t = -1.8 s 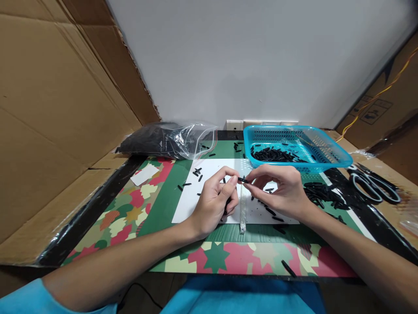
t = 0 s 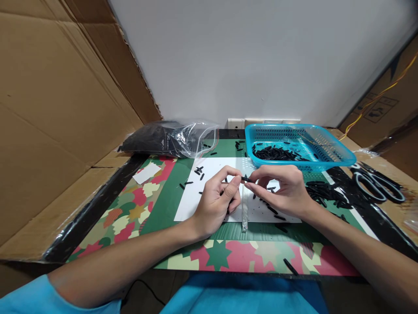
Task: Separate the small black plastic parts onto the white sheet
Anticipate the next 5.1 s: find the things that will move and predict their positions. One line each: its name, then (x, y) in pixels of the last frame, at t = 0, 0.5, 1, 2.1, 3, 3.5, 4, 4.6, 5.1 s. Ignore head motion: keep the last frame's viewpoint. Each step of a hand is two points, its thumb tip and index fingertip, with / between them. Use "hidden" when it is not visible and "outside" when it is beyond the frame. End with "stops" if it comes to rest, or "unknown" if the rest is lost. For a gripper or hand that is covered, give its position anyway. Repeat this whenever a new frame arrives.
left hand: (241, 179)/(240, 183) (240, 176)/(237, 183) (240, 176)/(237, 182) (241, 176)/(239, 181) (241, 174)/(238, 181) (242, 177)/(240, 183) (244, 176)/(242, 183) (249, 179)/(244, 187) (261, 192)/(260, 192)
right hand: (247, 184)/(252, 189) (249, 182)/(249, 183) (249, 179)/(251, 186) (249, 181)/(251, 188) (249, 185)/(251, 194) (250, 185)/(254, 193) (252, 186)/(255, 197) (257, 178)/(261, 188) (258, 169)/(262, 180)

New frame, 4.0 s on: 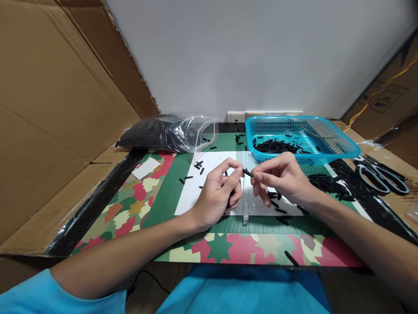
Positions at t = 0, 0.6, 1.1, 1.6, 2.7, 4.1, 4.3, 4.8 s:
left hand: (244, 169)/(241, 176) (249, 173)/(244, 180) (261, 185)/(260, 186) (240, 159)/(245, 166) (247, 172)/(248, 187) (240, 165)/(240, 182) (241, 166)/(240, 184) (245, 169)/(238, 183)
right hand: (252, 179)/(255, 191) (257, 171)/(261, 181) (259, 162)/(262, 173) (238, 197)/(234, 195) (248, 173)/(253, 170) (245, 180)/(250, 172) (244, 181)/(250, 173) (243, 182)/(246, 173)

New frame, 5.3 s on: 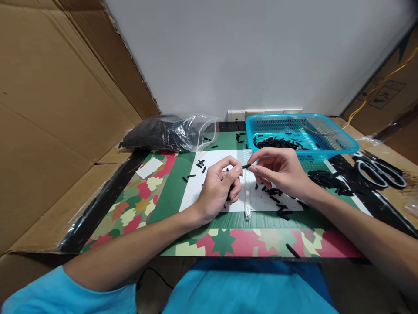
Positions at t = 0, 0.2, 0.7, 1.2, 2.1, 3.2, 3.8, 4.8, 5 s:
small black plastic part: (246, 167) (246, 167) (244, 168) (267, 142) hidden hidden hidden hidden hidden
left hand: (246, 165)/(239, 175) (245, 163)/(239, 175) (242, 160)/(241, 175) (235, 156)/(242, 171) (244, 162)/(247, 182) (243, 161)/(241, 174) (243, 162)/(242, 180) stops
right hand: (248, 171)/(248, 167) (248, 171)/(248, 168) (247, 171)/(248, 169) (269, 142)/(273, 143) (253, 164)/(253, 166) (251, 167)/(250, 167) (251, 166)/(252, 169) stops

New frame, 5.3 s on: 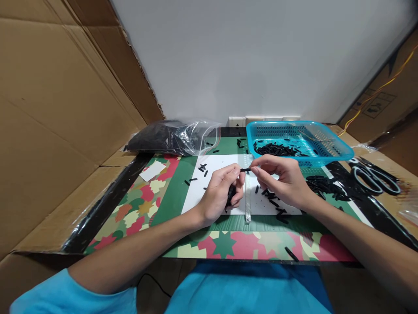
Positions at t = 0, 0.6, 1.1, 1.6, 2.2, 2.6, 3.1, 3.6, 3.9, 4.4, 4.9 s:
thin white tape-wrapped blade tool: (248, 200) (248, 200) (248, 200) (248, 200) (244, 208) (252, 218) (273, 244) (271, 231) (271, 230) (280, 228) (282, 216)
bunch of small black plastic parts: (231, 194) (232, 194) (232, 193) (226, 190) (226, 189) (213, 183) (210, 190) (211, 190) (211, 190) (220, 193) (221, 191)
small black plastic part: (246, 170) (246, 170) (245, 171) (239, 170) (238, 168) (227, 163) (226, 186) (226, 186) (226, 186) (237, 183) (240, 177)
left hand: (242, 166)/(241, 184) (243, 167)/(242, 185) (244, 167)/(240, 187) (238, 165)/(229, 181) (237, 163)/(229, 181) (226, 161)/(215, 172) (229, 179)/(211, 185) (230, 177)/(210, 184) (227, 177)/(210, 184) (240, 177)/(225, 187) (240, 172)/(222, 185)
right hand: (252, 170)/(250, 174) (251, 171)/(250, 174) (250, 172)/(250, 177) (253, 181)/(246, 186) (252, 192)/(251, 201) (266, 166)/(258, 171) (263, 231)/(260, 259) (261, 223)/(251, 224) (267, 225)/(255, 223) (254, 204)/(252, 211) (254, 186)/(260, 199)

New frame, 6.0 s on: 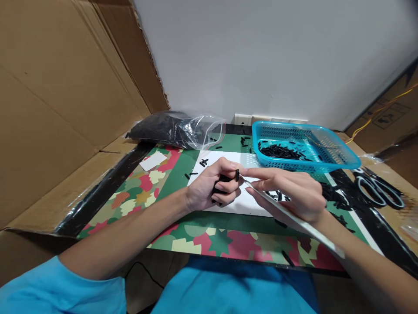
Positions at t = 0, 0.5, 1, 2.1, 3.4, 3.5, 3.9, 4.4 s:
thin white tape-wrapped blade tool: (293, 218) (277, 218) (278, 222) (244, 216) stops
bunch of small black plastic parts: (220, 184) (222, 184) (224, 186) (226, 185) (226, 205) (227, 205) (229, 201) (229, 188)
left hand: (239, 169)/(224, 179) (241, 164)/(226, 176) (242, 165)/(228, 179) (247, 167)/(234, 182) (246, 158)/(246, 187) (245, 159)/(248, 189) (245, 160)/(247, 187) (248, 162)/(243, 177)
right hand: (251, 188)/(255, 199) (255, 189)/(252, 196) (255, 191)/(256, 200) (249, 182)/(248, 187) (236, 198)/(232, 198) (234, 198)/(231, 200) (237, 196)/(237, 200) (255, 169)/(255, 172)

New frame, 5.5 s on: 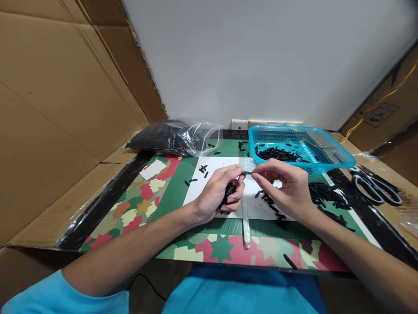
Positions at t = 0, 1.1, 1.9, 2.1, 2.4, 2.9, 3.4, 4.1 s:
bunch of small black plastic parts: (229, 193) (228, 193) (229, 194) (233, 197) (234, 200) (233, 199) (232, 196) (230, 195)
small black plastic part: (247, 173) (248, 172) (271, 151) hidden hidden hidden hidden hidden
small black plastic part: hidden hidden hidden hidden hidden (242, 190) (250, 172) (248, 172)
left hand: (245, 166)/(240, 183) (246, 167)/(240, 177) (243, 165)/(245, 176) (244, 163)/(250, 176) (241, 162)/(253, 169) (248, 168)/(251, 182) (252, 171)/(246, 185) (247, 169)/(242, 184)
right hand: (254, 175)/(254, 179) (255, 176)/(255, 176) (276, 153)/(274, 154) (275, 155)/(272, 155) (242, 194)/(241, 198) (244, 188)/(250, 193) (253, 173)/(258, 176) (252, 177)/(254, 176)

